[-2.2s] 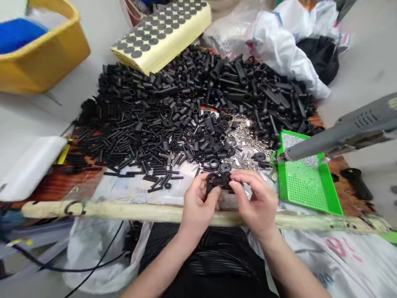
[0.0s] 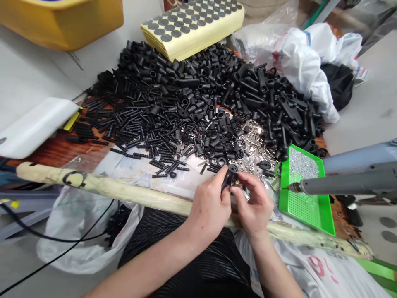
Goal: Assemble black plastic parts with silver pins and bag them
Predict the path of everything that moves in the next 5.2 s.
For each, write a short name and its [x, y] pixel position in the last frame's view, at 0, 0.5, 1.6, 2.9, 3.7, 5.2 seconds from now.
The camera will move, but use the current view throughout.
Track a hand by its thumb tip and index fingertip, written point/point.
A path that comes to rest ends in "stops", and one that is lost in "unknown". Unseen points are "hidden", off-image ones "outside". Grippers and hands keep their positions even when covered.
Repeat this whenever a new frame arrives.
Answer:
black plastic crank handle: [228, 180] [231, 181] [218, 199] [222, 198] [229, 207] [248, 208]
left hand: [222, 189]/[225, 167] [222, 190]/[230, 172] [232, 185]/[226, 180] [215, 194]/[222, 190] [238, 187]/[234, 187] [256, 189]/[253, 191]
right hand: [234, 185]/[240, 174] [234, 188]/[235, 175] [231, 185]/[228, 184] [229, 206]/[230, 197] [253, 201]/[254, 191] [261, 198]/[253, 193]

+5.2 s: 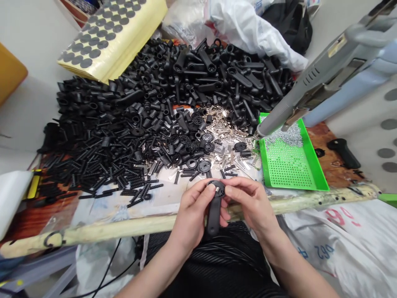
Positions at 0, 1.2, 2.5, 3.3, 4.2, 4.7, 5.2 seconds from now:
black plastic crank handle: [215, 209] [230, 195] [228, 197] [228, 198] [230, 199] [228, 191] [227, 194]
gray electric screwdriver: [313, 81] outside [321, 151] [312, 156] [346, 166] [333, 166] [322, 171]
left hand: [218, 186]/[222, 185] [237, 174]/[233, 180] [233, 176]/[232, 183] [235, 175]/[233, 183] [236, 183]/[238, 191] [236, 190]/[238, 195] [234, 193]/[237, 197]
right hand: [225, 193]/[220, 189] [360, 124]/[342, 138] [322, 159]/[291, 160] [263, 167]/[269, 166] unknown

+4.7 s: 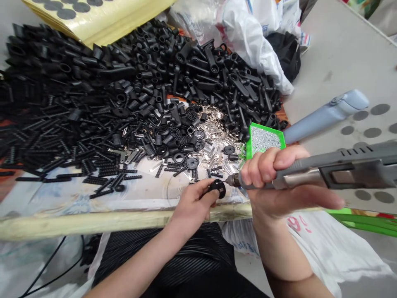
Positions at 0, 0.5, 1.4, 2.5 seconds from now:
black plastic crank handle: [214, 190] [213, 194] [211, 194] [154, 213]
gray electric screwdriver: [319, 171] [315, 173] [305, 171] [277, 166]
left hand: [222, 190]/[222, 195] [220, 192]/[222, 198] [213, 196]/[217, 196] [148, 221]/[129, 183]

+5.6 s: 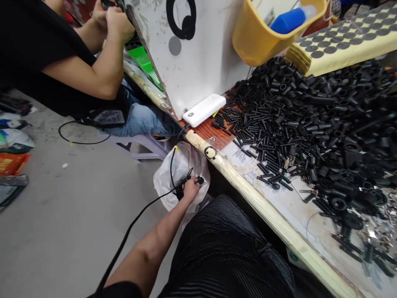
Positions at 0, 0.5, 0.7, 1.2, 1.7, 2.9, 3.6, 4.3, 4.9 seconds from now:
round black plastic disc: hidden hidden hidden hidden hidden [357, 212] [348, 204] [346, 201] [345, 202]
left hand: [203, 180]/[200, 176] [203, 191]/[202, 189] unknown

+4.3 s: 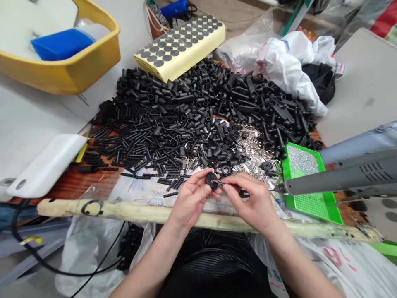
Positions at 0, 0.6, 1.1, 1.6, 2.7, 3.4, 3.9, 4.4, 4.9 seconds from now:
right hand: [228, 186]/[221, 186] [230, 185]/[221, 183] [226, 187]/[226, 183] [222, 180]/[226, 177] [232, 186]/[227, 183] [225, 187]/[219, 182] [226, 184]/[217, 179] [222, 182]/[219, 184] [225, 183]/[219, 184]

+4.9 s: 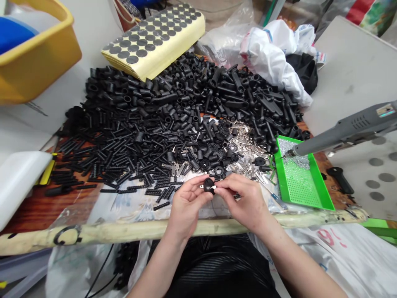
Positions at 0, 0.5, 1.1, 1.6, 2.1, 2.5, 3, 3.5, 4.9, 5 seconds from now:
left hand: [214, 193]/[207, 177] [214, 194]/[208, 178] [216, 193]/[209, 177] [214, 191]/[209, 175] [215, 192]/[210, 175] [216, 194]/[209, 176] [216, 195]/[212, 179] [217, 196]/[211, 181] [216, 198]/[205, 188] [216, 198]/[206, 188]
right hand: [219, 187]/[213, 189] [218, 188]/[213, 192] [217, 184]/[219, 199] [222, 186]/[212, 184] [219, 183]/[213, 188] [218, 185]/[215, 189] [220, 187]/[217, 191] [223, 189]/[219, 193] [216, 191]/[213, 191] [215, 191]/[213, 189]

